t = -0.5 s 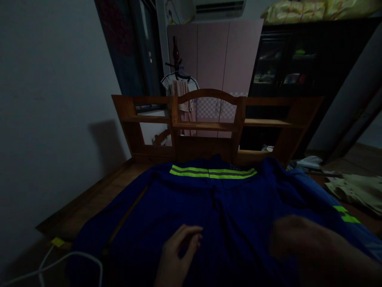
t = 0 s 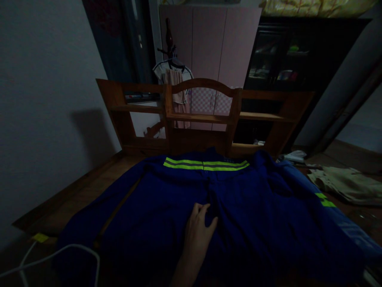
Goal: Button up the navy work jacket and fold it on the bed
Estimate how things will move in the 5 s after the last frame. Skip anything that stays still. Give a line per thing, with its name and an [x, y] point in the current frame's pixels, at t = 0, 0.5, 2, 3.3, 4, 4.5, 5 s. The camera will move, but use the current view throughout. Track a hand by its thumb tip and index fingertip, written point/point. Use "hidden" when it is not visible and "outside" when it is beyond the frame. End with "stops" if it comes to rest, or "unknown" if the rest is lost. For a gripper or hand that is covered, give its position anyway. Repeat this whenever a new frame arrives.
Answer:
left hand: [212, 217]/[211, 206] [216, 206]/[217, 209] [210, 221]/[209, 201] [212, 215]/[215, 214] [214, 221]/[217, 216] [217, 218]/[217, 216] [218, 216]/[216, 219]

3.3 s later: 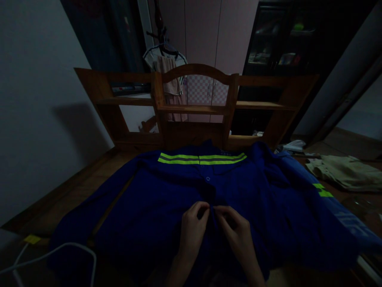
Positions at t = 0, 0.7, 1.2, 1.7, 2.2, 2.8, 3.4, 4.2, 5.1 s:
left hand: [208, 210]/[210, 208] [209, 215]/[212, 210] [212, 213]/[212, 210] [213, 211]/[212, 214] [213, 215]/[209, 209] [213, 213]/[207, 209] [212, 207]/[209, 208] [211, 210]/[210, 211] [214, 215]/[213, 215]
right hand: [220, 214]/[215, 211] [217, 214]/[215, 210] [218, 214]/[217, 212] [218, 214]/[216, 214] [219, 215]/[215, 218] [217, 207]/[216, 210] [218, 206]/[219, 210] [217, 211]/[214, 209] [222, 207]/[221, 200]

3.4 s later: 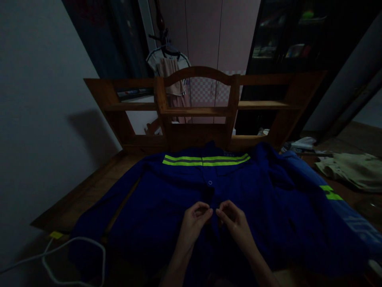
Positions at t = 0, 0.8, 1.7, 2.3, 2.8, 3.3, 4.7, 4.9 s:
navy work jacket with reflective stripes: [212, 208] [212, 208] [212, 212] [210, 214] [207, 202] [203, 207] stops
left hand: [213, 210]/[211, 210] [213, 213]/[211, 213] [215, 217]/[215, 217] [141, 208]/[135, 204] [118, 159]/[113, 161] [175, 193]/[168, 171] unknown
right hand: [219, 209]/[220, 213] [219, 214]/[216, 212] [222, 211]/[223, 203] [274, 207]/[280, 213] unknown

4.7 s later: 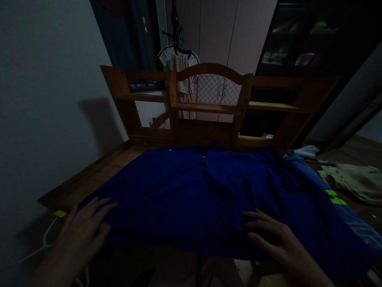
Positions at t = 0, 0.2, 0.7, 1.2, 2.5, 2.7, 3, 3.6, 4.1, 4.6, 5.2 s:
right hand: [252, 236]/[244, 226] [233, 217]/[226, 207] [234, 208]/[228, 201] [226, 198]/[221, 194] [227, 196]/[224, 193] [226, 196]/[223, 193] [227, 196]/[228, 191] [223, 194]/[221, 192] [218, 195]/[213, 189] [215, 188]/[212, 183] [213, 186]/[209, 187]

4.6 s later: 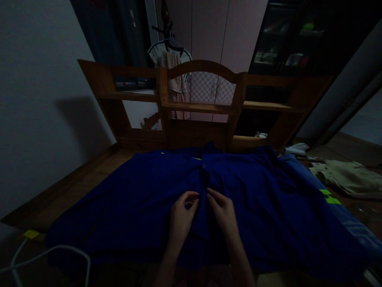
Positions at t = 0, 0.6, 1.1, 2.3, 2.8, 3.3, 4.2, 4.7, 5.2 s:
left hand: [199, 199]/[200, 196] [200, 197]/[201, 194] [200, 199]/[201, 197] [199, 198]/[197, 196] [198, 200]/[196, 196] [202, 203]/[200, 198] [203, 224]/[203, 223] [210, 248]/[210, 225] [212, 244]/[218, 225]
right hand: [211, 196]/[207, 190] [208, 194]/[205, 194] [210, 199]/[208, 199] [207, 201]/[204, 202] [207, 199]/[205, 201] [207, 197]/[207, 203] [218, 244]/[209, 231] [225, 260]/[216, 245] [223, 257]/[213, 236]

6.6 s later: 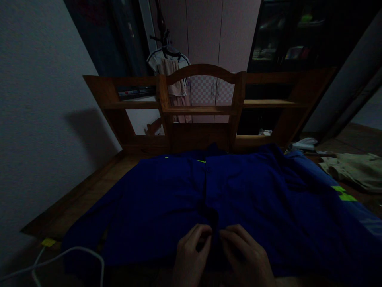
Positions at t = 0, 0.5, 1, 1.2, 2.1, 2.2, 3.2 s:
right hand: [230, 242]/[218, 237] [222, 236]/[218, 238] [217, 236]/[217, 239] [216, 239]/[216, 240] [217, 238]/[216, 240] [218, 239]/[217, 241] [223, 238]/[222, 240]

